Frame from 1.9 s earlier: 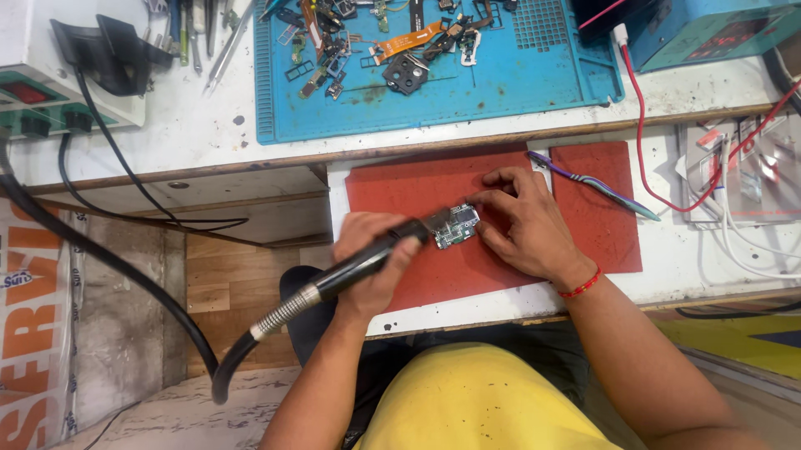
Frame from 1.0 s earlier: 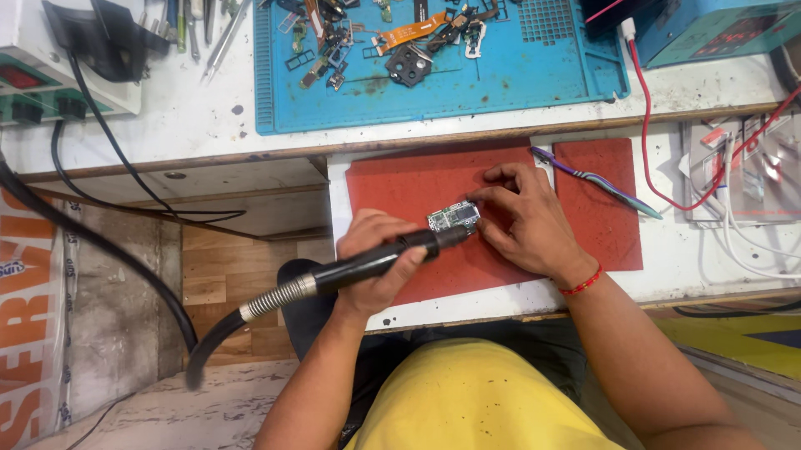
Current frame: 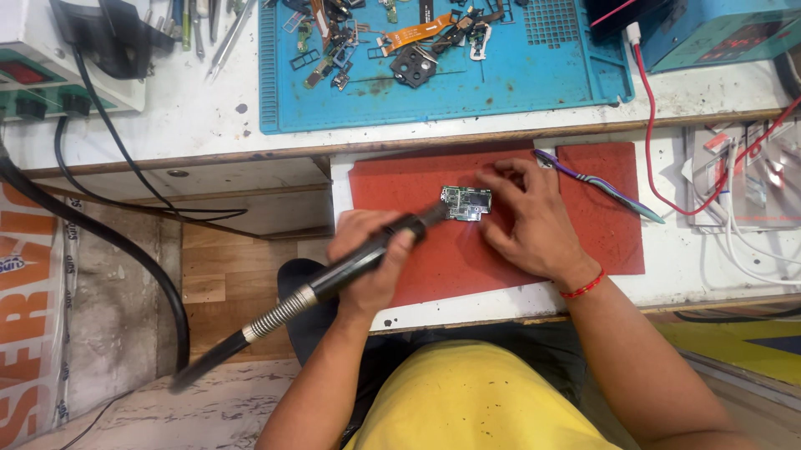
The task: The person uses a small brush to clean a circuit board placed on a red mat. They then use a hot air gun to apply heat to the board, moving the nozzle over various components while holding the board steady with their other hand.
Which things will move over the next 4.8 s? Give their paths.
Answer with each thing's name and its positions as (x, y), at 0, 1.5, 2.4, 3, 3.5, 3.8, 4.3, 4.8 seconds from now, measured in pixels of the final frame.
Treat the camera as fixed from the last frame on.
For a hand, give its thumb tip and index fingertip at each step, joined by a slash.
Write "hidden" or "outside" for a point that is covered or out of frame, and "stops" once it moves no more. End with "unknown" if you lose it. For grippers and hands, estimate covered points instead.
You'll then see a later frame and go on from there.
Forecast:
right hand: (486, 222)/(479, 178) (495, 222)/(488, 183) (485, 225)/(483, 184) (479, 228)/(475, 186) (475, 225)/(492, 192) (478, 225)/(482, 190) (492, 224)/(474, 196) (495, 207)/(486, 181)

